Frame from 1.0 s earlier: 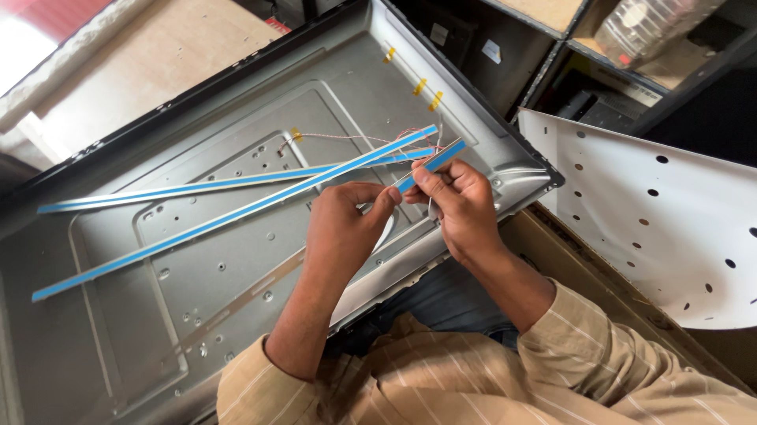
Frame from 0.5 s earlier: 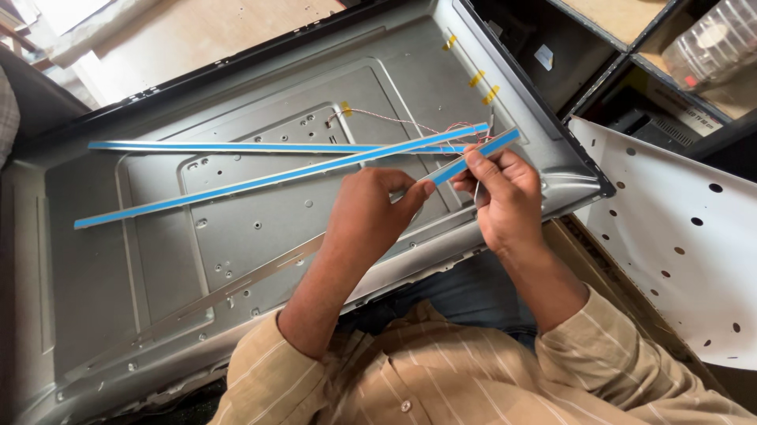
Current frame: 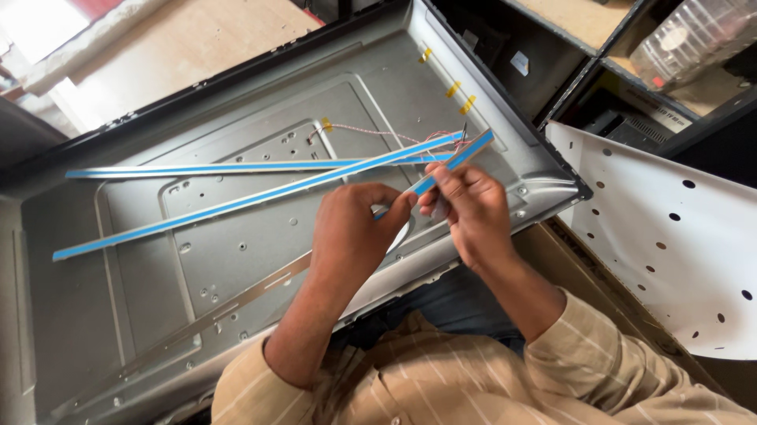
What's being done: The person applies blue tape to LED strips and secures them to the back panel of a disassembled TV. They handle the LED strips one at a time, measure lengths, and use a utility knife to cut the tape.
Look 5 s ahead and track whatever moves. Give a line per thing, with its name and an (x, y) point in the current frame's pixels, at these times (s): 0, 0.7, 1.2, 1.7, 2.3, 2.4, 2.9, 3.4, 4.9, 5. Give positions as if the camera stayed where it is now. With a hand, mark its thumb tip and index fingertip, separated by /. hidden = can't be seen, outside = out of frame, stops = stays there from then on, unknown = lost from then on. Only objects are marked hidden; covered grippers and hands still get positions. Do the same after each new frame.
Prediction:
long LED strip with blue tape: (302, 263) (292, 274) (369, 233) (375, 233) (388, 233) (390, 236) (390, 251) (392, 248) (382, 279) (382, 280)
roll of blue tape: (397, 233) (384, 248) (345, 276) (350, 280) (368, 276) (370, 277) (371, 291) hidden (286, 411) (287, 412)
slim metal cutting tool: (457, 159) (466, 185) (478, 181) (479, 181) (427, 215) (431, 220) (441, 221) (415, 219) (462, 193) (463, 198)
left hand: (413, 195)/(406, 201) (398, 208)/(393, 206) (364, 239)/(355, 244) (370, 243)/(361, 251) (382, 243)/(372, 250) (382, 246)/(371, 253) (379, 266)/(370, 271) (383, 267)/(374, 268) (300, 367)/(297, 367) (300, 366)/(296, 367)
right hand: (445, 173)/(431, 173) (461, 167)/(454, 170) (481, 156)/(472, 157) (484, 156)/(474, 154) (429, 205)/(411, 205) (434, 206)/(415, 207) (443, 213)/(422, 213) (414, 232)/(399, 224) (465, 189)/(452, 193) (464, 190)/(452, 194)

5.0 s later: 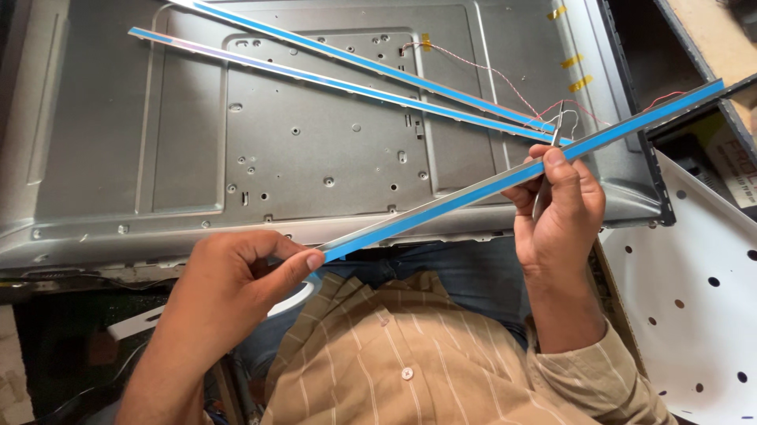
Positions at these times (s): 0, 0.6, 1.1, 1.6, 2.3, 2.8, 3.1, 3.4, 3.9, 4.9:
long LED strip with blue tape: (433, 209) (429, 218) (429, 224) (426, 226) (433, 209) (403, 226) (403, 228) (406, 227) (411, 222) (417, 232)
roll of blue tape: (292, 294) (299, 306) (336, 316) (314, 319) (284, 323) (252, 342) (230, 361) (229, 351) (238, 360) (252, 375)
slim metal cutting tool: (549, 163) (546, 161) (490, 171) (458, 220) (513, 156) (525, 145) (531, 174) (546, 175) (518, 155) (519, 218)
left hand: (322, 257)/(313, 259) (321, 265)/(318, 269) (343, 280)/(343, 275) (353, 285)/(355, 279) (292, 304)/(294, 297) (262, 322)/(258, 318) (250, 330)/(248, 323) (245, 328)/(244, 323) (241, 343)/(246, 343) (208, 365)/(225, 362)
right hand: (555, 154)/(537, 155) (552, 152)/(534, 151) (481, 178)/(474, 155) (460, 197)/(437, 195) (521, 152)/(502, 150) (533, 147)/(518, 156) (537, 148)/(523, 155) (550, 149)/(538, 154) (523, 142)/(510, 149) (543, 231)/(521, 193)

